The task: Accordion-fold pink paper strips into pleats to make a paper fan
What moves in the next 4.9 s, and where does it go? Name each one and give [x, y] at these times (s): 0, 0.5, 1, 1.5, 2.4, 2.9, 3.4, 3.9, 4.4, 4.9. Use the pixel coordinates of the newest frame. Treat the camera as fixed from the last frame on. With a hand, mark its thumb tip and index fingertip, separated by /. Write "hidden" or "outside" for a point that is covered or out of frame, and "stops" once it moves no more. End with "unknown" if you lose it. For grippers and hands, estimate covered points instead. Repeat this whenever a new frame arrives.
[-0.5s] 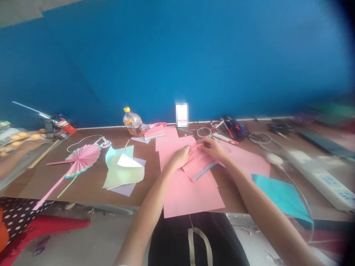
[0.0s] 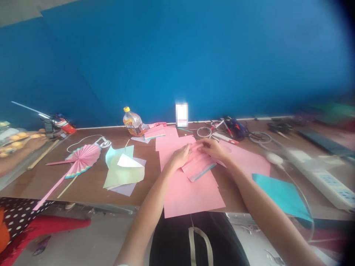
pink paper with teal edge: [198, 163] [199, 160] [200, 161] [199, 163] [201, 161] [203, 160] [205, 153] [204, 159] [202, 162] [201, 165]
left hand: [192, 150]/[192, 145] [192, 151]/[195, 147] [192, 149]/[196, 146] [194, 149]/[193, 150] [194, 152]/[192, 153] [196, 152]/[193, 156] [190, 146]/[191, 152] [196, 149]/[197, 155] stops
right hand: [201, 148]/[197, 144] [202, 144]/[199, 144] [202, 142]/[202, 140] [199, 144]/[200, 143] [203, 141]/[202, 141] [206, 140]/[204, 136] [213, 135]/[212, 132] [207, 138]/[204, 136] [203, 141]/[199, 138] [196, 148]/[197, 149]

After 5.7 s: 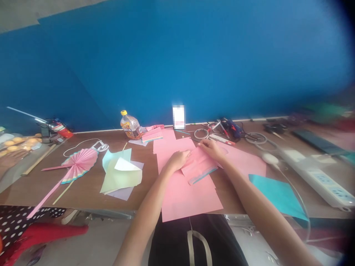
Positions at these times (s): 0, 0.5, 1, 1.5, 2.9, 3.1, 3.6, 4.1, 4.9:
pink paper with teal edge: [199, 166] [192, 163] [193, 165] [195, 162] [192, 159] [194, 159] [198, 160] stops
left hand: [190, 154]/[189, 159] [186, 153]/[187, 155] [190, 152]/[188, 154] [188, 153]/[190, 153] [184, 151]/[185, 153] [185, 151]/[185, 152] [190, 153]/[191, 150] [190, 152]/[191, 152] [189, 155]/[194, 150]
right hand: [199, 144]/[203, 149] [196, 146]/[194, 147] [195, 147]/[194, 150] [198, 145]/[197, 148] [197, 149]/[195, 142] [197, 148]/[195, 139] [200, 145]/[200, 141] [201, 147]/[198, 146] [201, 149]/[199, 146]

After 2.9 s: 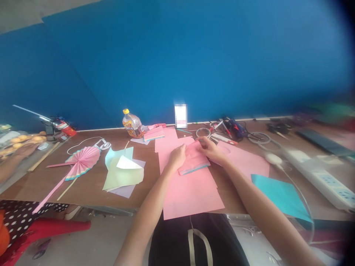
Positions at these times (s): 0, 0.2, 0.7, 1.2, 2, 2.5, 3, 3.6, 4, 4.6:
pink paper with teal edge: [194, 158] [195, 158] [199, 159] stops
left hand: [185, 150]/[186, 152] [186, 150]/[187, 151] [192, 152]/[193, 149] [192, 151]/[193, 151] [191, 154]/[196, 149] [196, 158]/[197, 150] [197, 157]/[197, 148] [193, 150]/[192, 150] stops
right hand: [199, 148]/[197, 141] [199, 147]/[197, 138] [202, 144]/[202, 140] [202, 146]/[200, 146] [203, 148]/[201, 145] [202, 149]/[199, 145] [202, 150]/[199, 144] [201, 149]/[200, 148] [201, 149]/[199, 146] [201, 149]/[198, 144]

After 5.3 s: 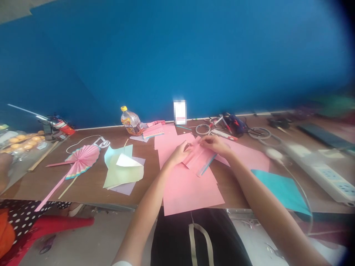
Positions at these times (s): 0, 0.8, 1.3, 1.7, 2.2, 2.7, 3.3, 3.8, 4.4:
pink paper with teal edge: [199, 157] [198, 153] [196, 152] [193, 152] [191, 151] [194, 152] [194, 155] [192, 155] [194, 159]
left hand: [193, 150]/[193, 147] [189, 148]/[189, 146] [187, 147]/[185, 145] [184, 145]/[183, 143] [184, 147]/[183, 141] [184, 145]/[184, 143] [188, 148]/[189, 148] [182, 149]/[189, 146] [190, 148]/[190, 149]

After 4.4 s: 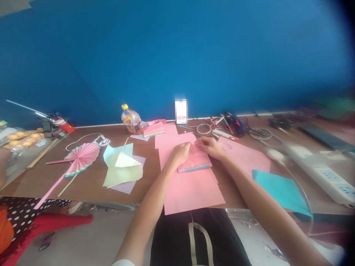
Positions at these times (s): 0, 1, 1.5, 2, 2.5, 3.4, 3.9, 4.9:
left hand: [191, 147]/[191, 149] [187, 150]/[193, 145] [188, 145]/[190, 147] [190, 147]/[192, 147] [187, 151]/[191, 145] [193, 149]/[194, 146] [189, 147]/[191, 144] [194, 148]/[194, 140]

